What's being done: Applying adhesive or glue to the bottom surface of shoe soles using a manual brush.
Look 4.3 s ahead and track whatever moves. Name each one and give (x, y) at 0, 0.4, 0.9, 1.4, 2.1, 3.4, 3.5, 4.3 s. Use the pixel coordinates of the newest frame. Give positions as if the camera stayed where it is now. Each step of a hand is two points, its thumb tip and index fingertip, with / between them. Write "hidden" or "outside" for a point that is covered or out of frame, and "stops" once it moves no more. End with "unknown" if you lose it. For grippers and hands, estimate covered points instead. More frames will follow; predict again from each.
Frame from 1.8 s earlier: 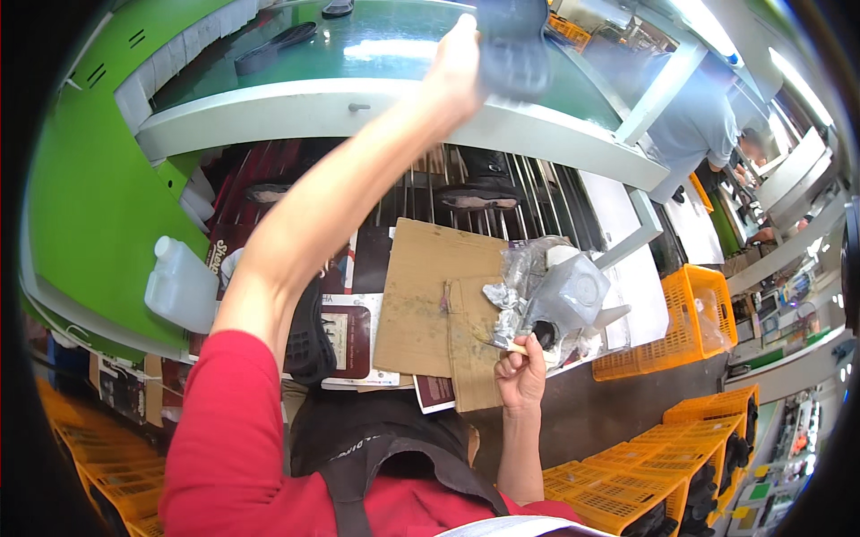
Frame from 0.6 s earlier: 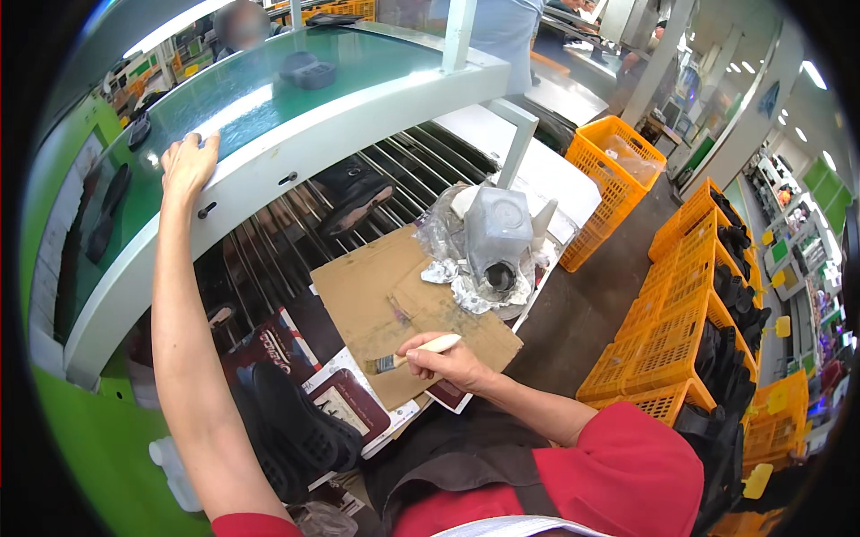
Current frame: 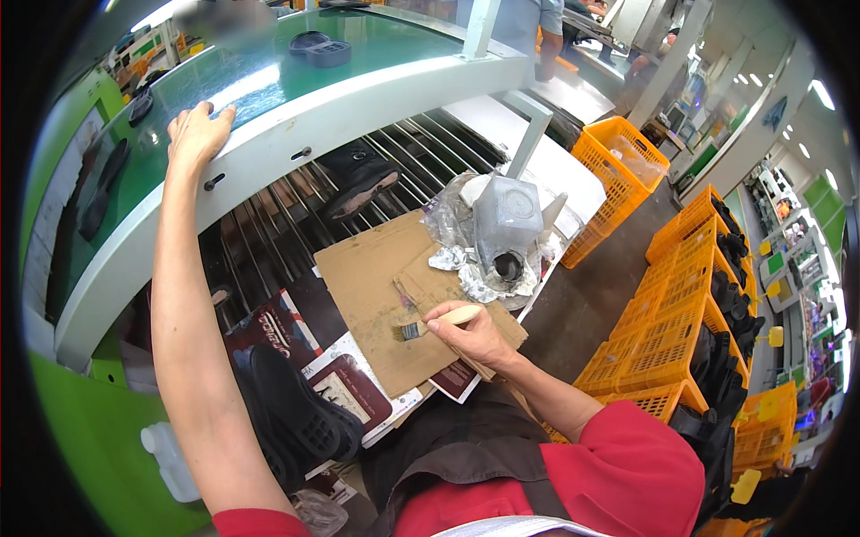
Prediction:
wooden-handled glue brush: (438, 322) (441, 320) (434, 328) (425, 335) (423, 337) (416, 341) stops
right hand: (429, 325)/(425, 323) (432, 323)/(431, 322) (424, 334)/(429, 341) (417, 343)/(416, 337) (414, 345)/(414, 338) (408, 348)/(407, 341) stops

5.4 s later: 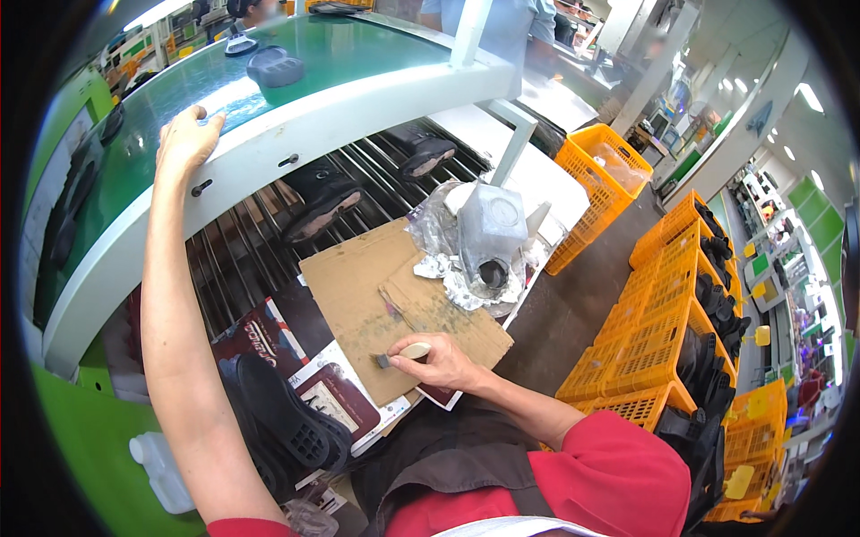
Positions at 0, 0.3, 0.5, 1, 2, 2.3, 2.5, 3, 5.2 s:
wooden-handled glue brush: (402, 354) (402, 355) (400, 356) (400, 356) (398, 357) (398, 358) (398, 358) (398, 360) (508, 269)

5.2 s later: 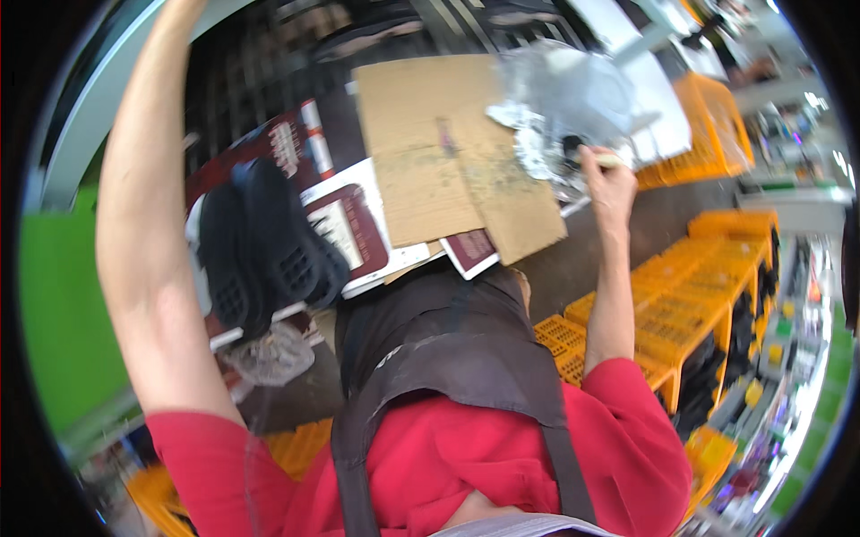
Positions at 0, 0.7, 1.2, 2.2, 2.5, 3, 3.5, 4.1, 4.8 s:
wooden-handled glue brush: (598, 160) (605, 161) (619, 160) (604, 206) (613, 212) (553, 185) (512, 209) (510, 200) (486, 209)
black rubber shoe sole: (284, 231) (284, 231) (258, 190) (414, 169) (434, 160) (413, 174) (378, 189) (382, 200) (387, 204)
right hand: (585, 151)/(589, 154) (589, 155)/(592, 158) (612, 146)/(609, 154) (607, 204)/(607, 198) (627, 218)/(621, 211) (604, 199)/(575, 180) (525, 267)/(523, 205) (493, 244)/(515, 196) (469, 251)/(490, 201)

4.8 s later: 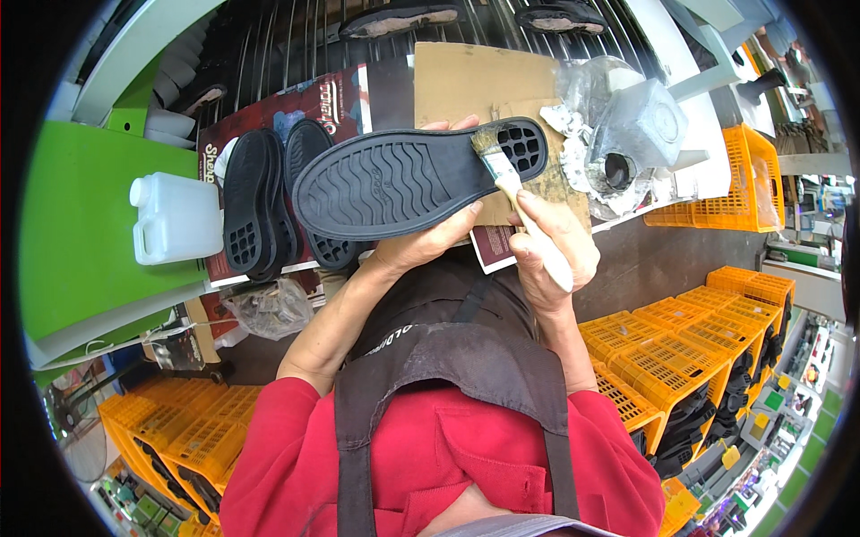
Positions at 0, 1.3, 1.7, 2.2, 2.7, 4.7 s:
wooden-handled glue brush: (519, 201) (461, 214) (446, 217) (429, 225) (440, 208) (468, 170)
black rubber shoe sole: (419, 177) (426, 184) (440, 186) (458, 191) (447, 200) (413, 207)
left hand: (477, 201)/(449, 126) (490, 217)/(456, 134) (488, 226)/(483, 189) (488, 247)/(483, 239) (488, 266)/(494, 246) (380, 172)/(443, 193)
right hand: (494, 240)/(524, 195) (449, 261)/(467, 203) (436, 266)/(452, 205) (420, 271)/(432, 212) (436, 239)/(440, 197) (468, 177)/(461, 167)

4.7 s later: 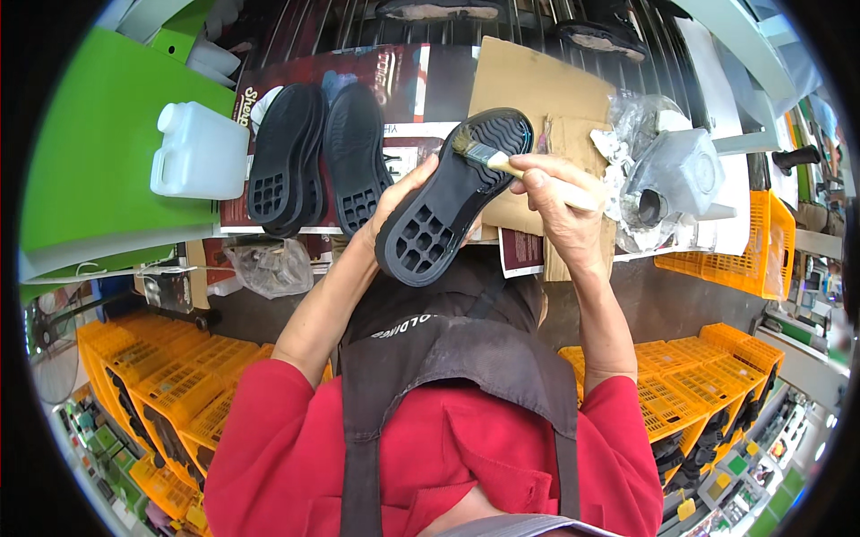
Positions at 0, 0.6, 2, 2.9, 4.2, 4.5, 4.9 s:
wooden-handled glue brush: (521, 172) (496, 197) (478, 230) (478, 236) (550, 187) (557, 178) (526, 182)
black rubber shoe sole: (454, 195) (446, 177) (481, 223) (468, 252) (453, 208) (463, 208) (466, 194)
left hand: (429, 153)/(487, 188) (417, 143)/(468, 161) (482, 189)/(504, 223) (465, 209)/(488, 233) (429, 155)/(480, 210) (445, 175)/(483, 202) (464, 200)/(476, 162)
right hand: (521, 178)/(515, 167) (491, 212)/(491, 190) (502, 253)/(480, 216) (499, 244)/(481, 243) (551, 220)/(536, 198) (549, 184)/(549, 168) (537, 173)/(530, 182)

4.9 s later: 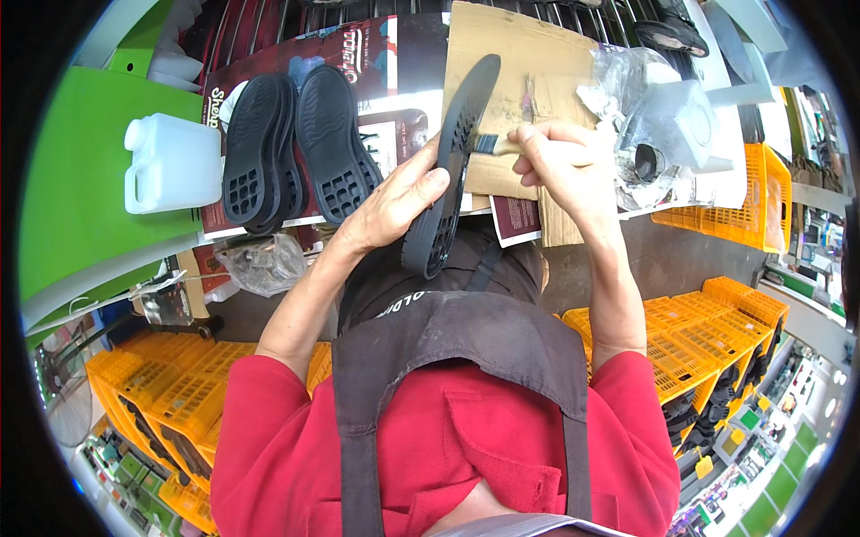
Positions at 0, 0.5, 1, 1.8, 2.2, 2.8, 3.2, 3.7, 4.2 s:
wooden-handled glue brush: (513, 145) (506, 148) (530, 134) (451, 240) (534, 105) (523, 137) (496, 231) (512, 164) (502, 133)
black rubber shoe sole: (450, 164) (421, 154) (420, 171) (419, 156) (430, 173) (430, 155) (412, 125) (421, 125) (430, 127)
left hand: (448, 171)/(457, 130) (383, 132)/(442, 144) (390, 143)/(445, 164) (384, 127)/(439, 140) (402, 140)/(456, 157) (390, 117)/(460, 141) (372, 99)/(438, 118) (378, 103)/(444, 124) (418, 130)/(440, 90)
right hand: (524, 134)/(518, 145) (508, 165)/(493, 141) (523, 148)/(509, 126) (456, 278)/(436, 256) (544, 110)/(527, 99) (529, 159)/(513, 135) (501, 254)/(491, 233) (512, 186)/(504, 166) (493, 123)/(494, 119)

